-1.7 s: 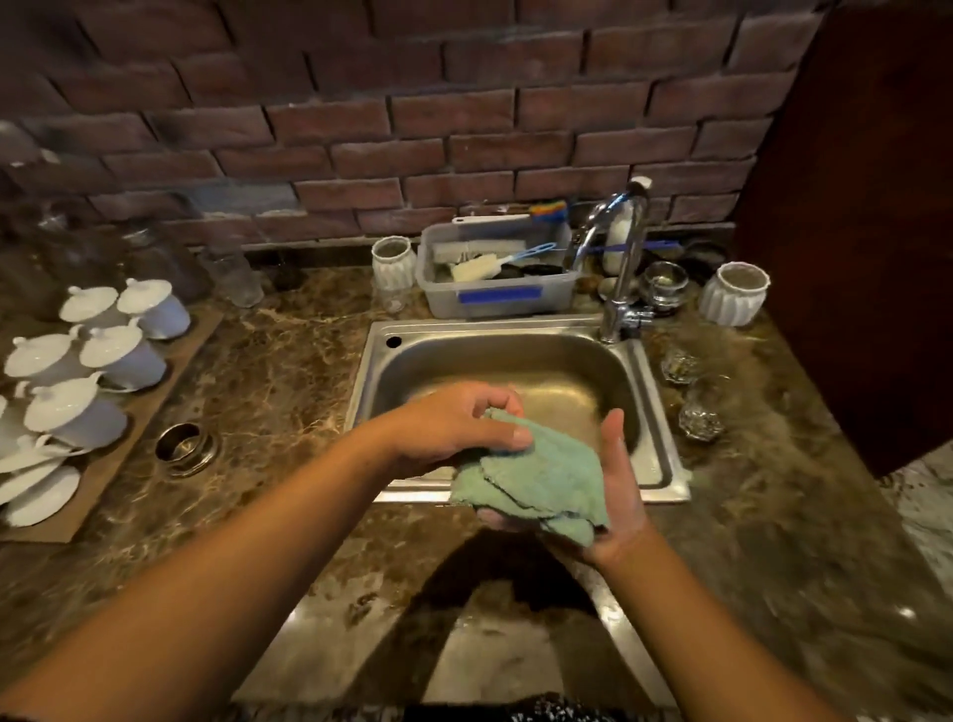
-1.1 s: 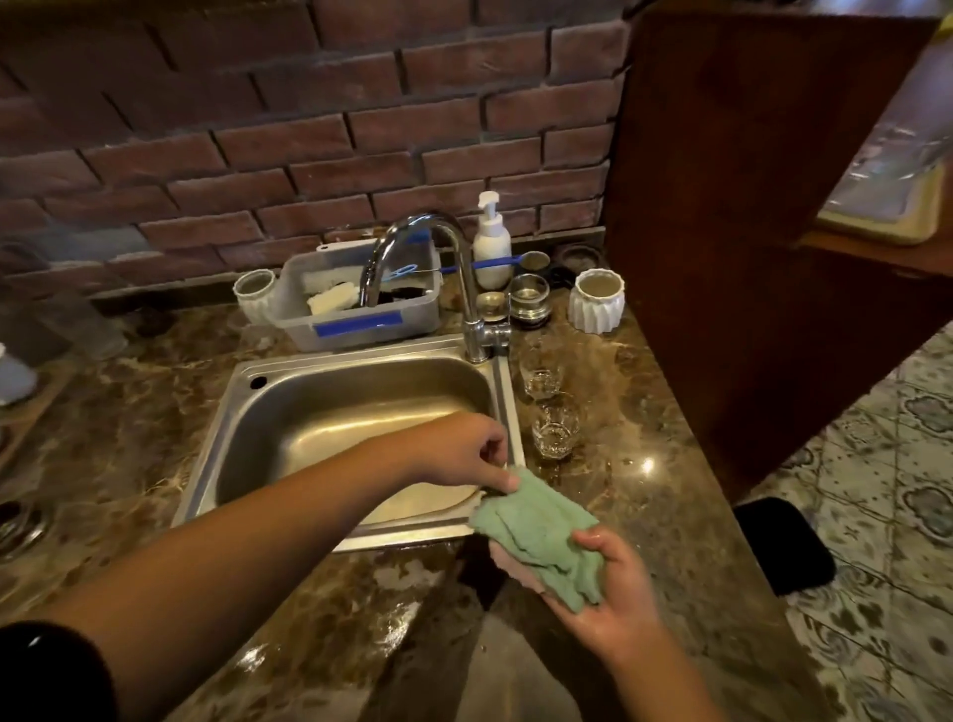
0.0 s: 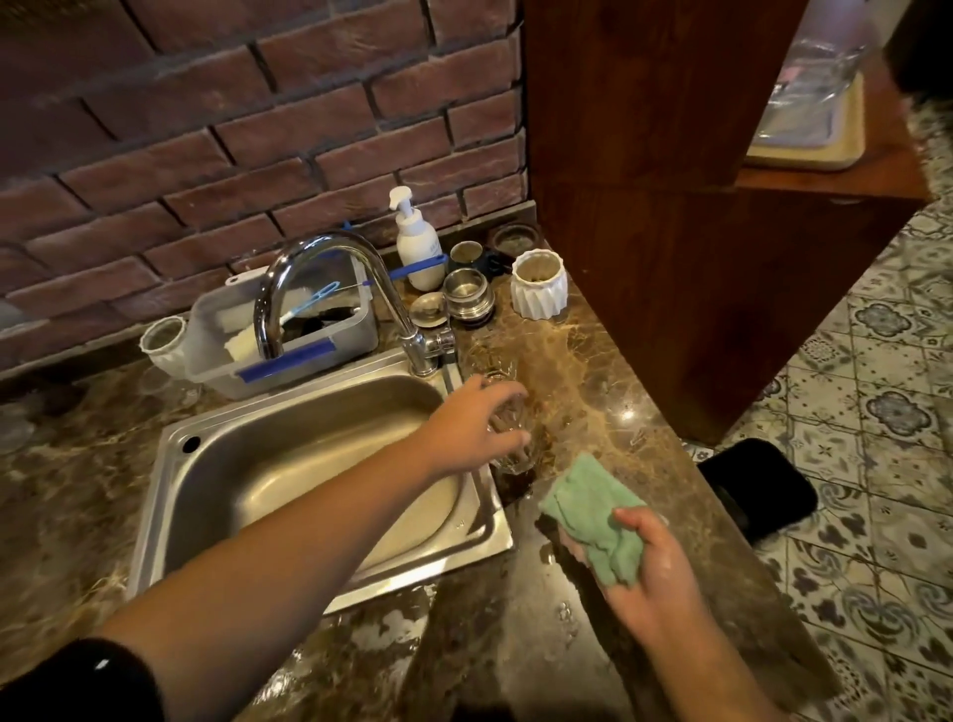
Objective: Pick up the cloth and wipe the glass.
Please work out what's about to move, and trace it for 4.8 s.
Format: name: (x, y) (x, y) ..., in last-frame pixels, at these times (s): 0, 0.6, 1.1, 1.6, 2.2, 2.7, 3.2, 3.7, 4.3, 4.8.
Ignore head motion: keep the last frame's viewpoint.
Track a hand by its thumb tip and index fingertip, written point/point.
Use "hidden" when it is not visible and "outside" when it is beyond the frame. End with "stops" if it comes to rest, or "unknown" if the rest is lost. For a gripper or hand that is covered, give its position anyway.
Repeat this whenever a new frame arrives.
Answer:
green cloth: (596, 515) (288, 492) (26, 651) (38, 545) outside outside outside outside outside outside
clear faceted drinking glass: (509, 438) (289, 495) (64, 607) (90, 531) outside (48, 533) outside (4, 602) outside outside
left hand: (529, 439)/(528, 391) (272, 412)/(279, 421) outside/(51, 504) outside/(63, 448) outside outside/(19, 448) outside outside outside outside
right hand: (604, 519)/(587, 489) (234, 551)/(274, 408) outside/(4, 574) outside outside outside outside outside outside outside

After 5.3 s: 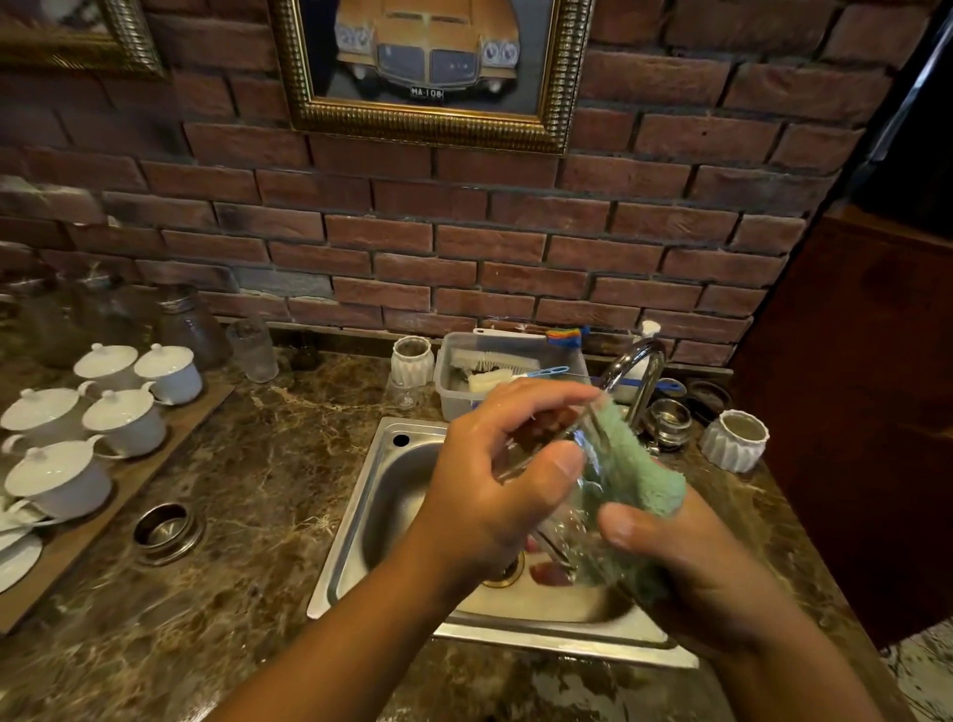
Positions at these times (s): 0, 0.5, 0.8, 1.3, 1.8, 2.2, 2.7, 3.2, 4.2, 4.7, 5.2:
green cloth: (631, 484) (635, 461) (616, 464) (632, 513) (634, 464) (625, 503) (597, 482) (611, 572) (524, 572) (506, 560) (516, 553)
clear faceted drinking glass: (569, 506) (577, 464) (563, 470) (577, 515) (579, 465) (567, 496) (518, 482) (491, 560) (494, 563) (493, 531) (481, 538)
left hand: (564, 442)/(591, 394) (592, 419)/(600, 389) (582, 428)/(550, 365) (595, 455)/(581, 376) (577, 437)/(542, 343) (563, 433)/(559, 363) (546, 469)/(528, 449) (499, 533)/(503, 523) (495, 518)/(519, 530) (477, 472)/(500, 492) (475, 480)/(491, 483)
right hand: (593, 531)/(553, 440) (544, 519)/(587, 404) (518, 520)/(578, 391) (575, 572)/(537, 474) (523, 527)/(561, 401) (546, 538)/(534, 459) (537, 510)/(543, 452) (610, 519)/(584, 538) (514, 612)/(497, 570) (484, 588)/(466, 554) (474, 606)/(461, 537)

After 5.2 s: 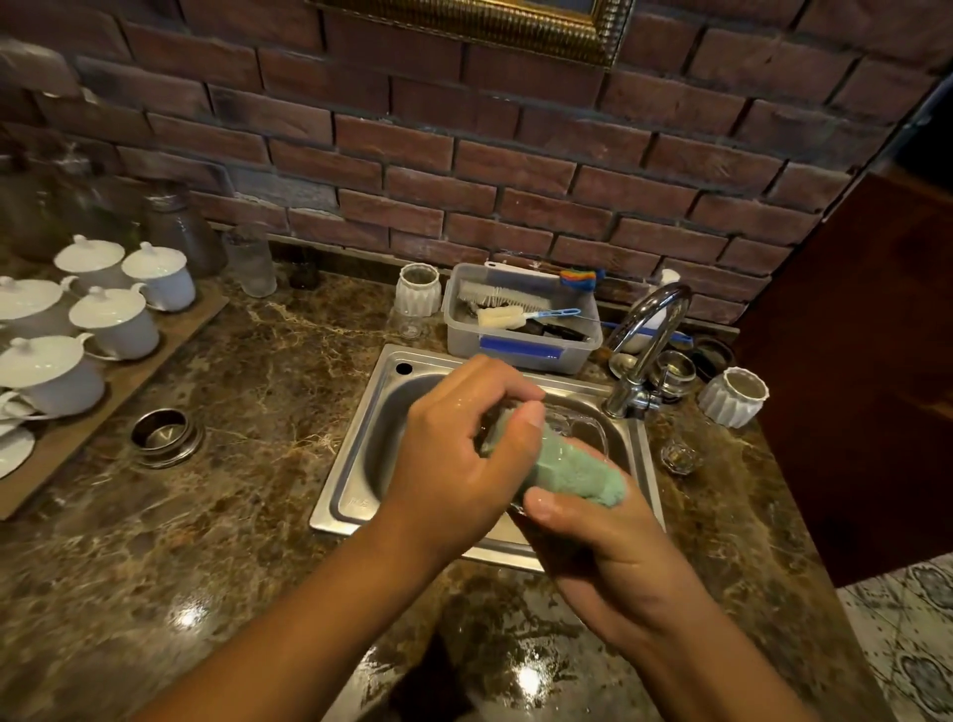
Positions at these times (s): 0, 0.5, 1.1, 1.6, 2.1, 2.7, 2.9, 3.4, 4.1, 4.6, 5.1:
green cloth: (569, 469) (544, 485) (579, 468) (618, 475) (549, 487) (655, 479) (556, 491) (649, 495) (636, 513) (609, 526) (608, 593)
clear faceted drinking glass: (529, 454) (554, 455) (581, 426) (593, 445) (582, 465) (607, 442) (583, 455) (595, 472) (591, 495) (583, 471) (580, 592)
left hand: (527, 396)/(535, 403) (534, 387)/(553, 409) (555, 362)/(579, 391) (571, 387)/(588, 403) (568, 397)/(590, 419) (617, 402)/(623, 399) (581, 389)/(597, 419) (608, 441)/(618, 426) (600, 472)/(600, 453) (565, 426)/(585, 442) (632, 559)/(644, 540)
right hand: (523, 516)/(509, 451) (526, 517)/(511, 481) (541, 485)/(532, 443) (546, 523)/(547, 457) (579, 554)/(543, 496) (584, 507)/(579, 469) (573, 542)/(546, 492) (589, 548)/(574, 505) (597, 567)/(566, 506) (561, 554)/(561, 504) (620, 604)/(568, 586)

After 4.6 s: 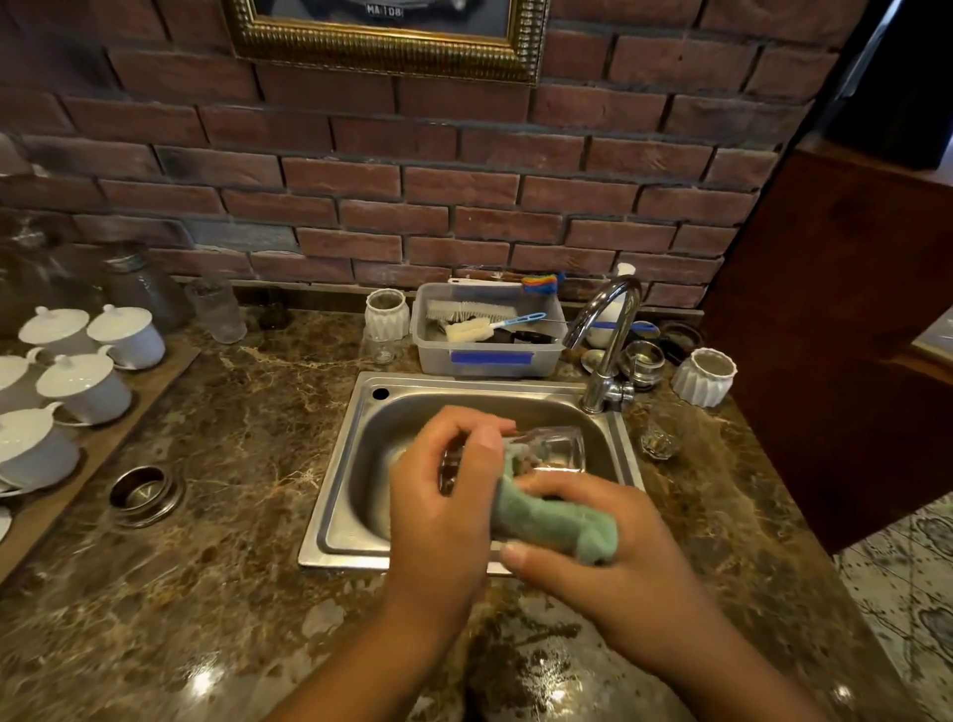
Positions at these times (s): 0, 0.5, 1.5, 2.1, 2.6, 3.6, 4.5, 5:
green cloth: (548, 518) (549, 583) (548, 470) (400, 578) (300, 607) (405, 593) (761, 551) (765, 530)
clear faceted drinking glass: (518, 469) (526, 585) (460, 488) (358, 539) (249, 596) hidden hidden hidden
left hand: (493, 429)/(519, 441) (560, 545)/(596, 528) (476, 481)/(487, 434) (373, 576)/(337, 500) (259, 630)/(218, 562) (283, 559)/(233, 490) (690, 460)/(692, 428) (697, 442)/(656, 391)
right hand: (505, 552)/(501, 504) (565, 591)/(507, 581) (508, 510)/(511, 413) (395, 542)/(360, 540) (284, 575)/(290, 590) (396, 589)/(389, 567) (776, 548)/(738, 524) (785, 512)/(740, 518)

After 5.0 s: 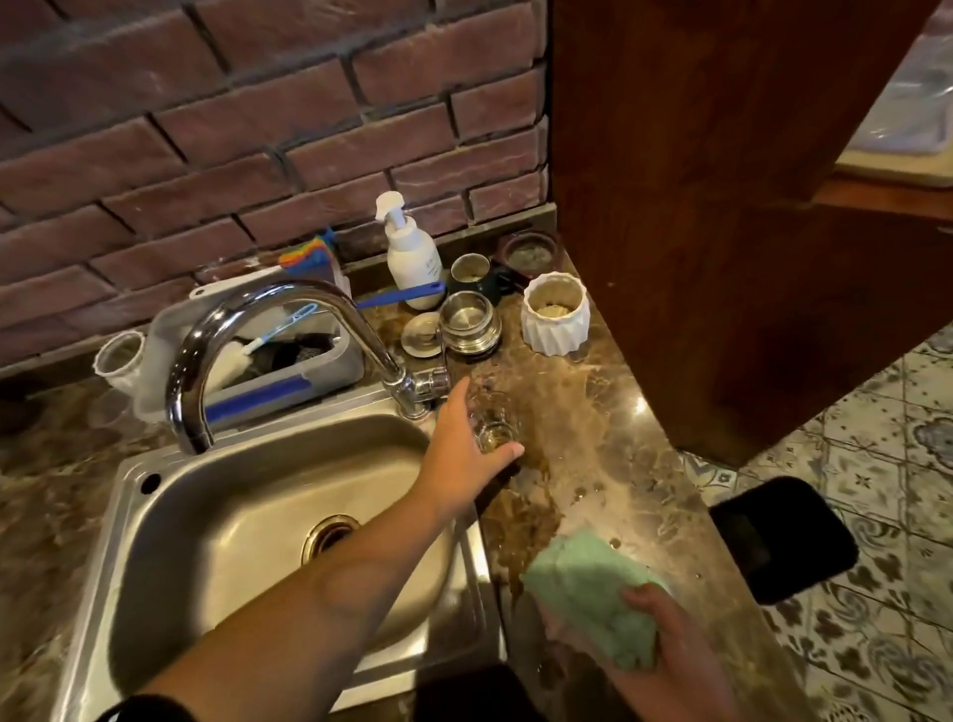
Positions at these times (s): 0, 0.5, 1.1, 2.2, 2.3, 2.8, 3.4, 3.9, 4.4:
green cloth: (596, 595) (615, 597) (398, 602) outside outside hidden outside outside hidden
clear faceted drinking glass: (493, 421) (496, 426) (297, 596) outside outside outside outside outside outside
left hand: (525, 447)/(469, 378) (530, 444)/(478, 399) (206, 637)/(282, 566) outside outside unknown
right hand: (602, 586)/(582, 556) (671, 633)/(641, 624) (382, 615)/(379, 534) outside outside unknown

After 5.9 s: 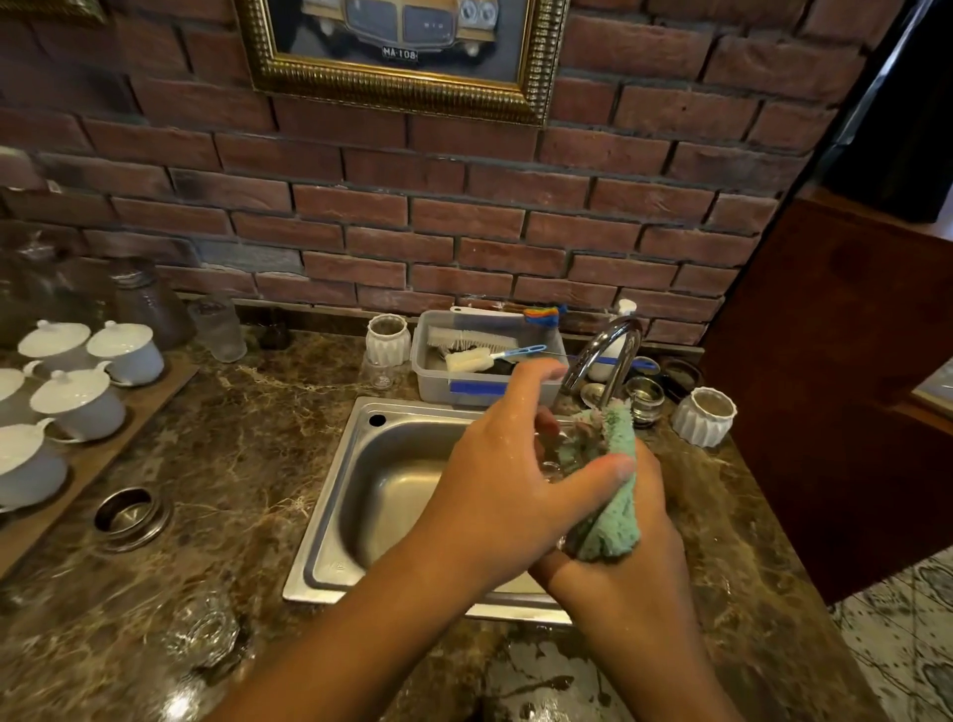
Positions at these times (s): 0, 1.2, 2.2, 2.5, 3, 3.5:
green cloth: (610, 491) (647, 511) (557, 543) (548, 564) (621, 475) (510, 512)
clear faceted drinking glass: (573, 469) (578, 527) (497, 437) (486, 481) (455, 527) (450, 539)
left hand: (628, 459)/(587, 370) (610, 496)/(604, 375) (507, 437)/(490, 382) (541, 502)/(483, 425) (492, 536)/(462, 467) (457, 524)/(476, 479)
right hand: (513, 549)/(575, 429) (599, 586)/(577, 512) (525, 542)/(498, 496) (534, 577)/(465, 503) (625, 493)/(607, 434) (486, 552)/(460, 479)

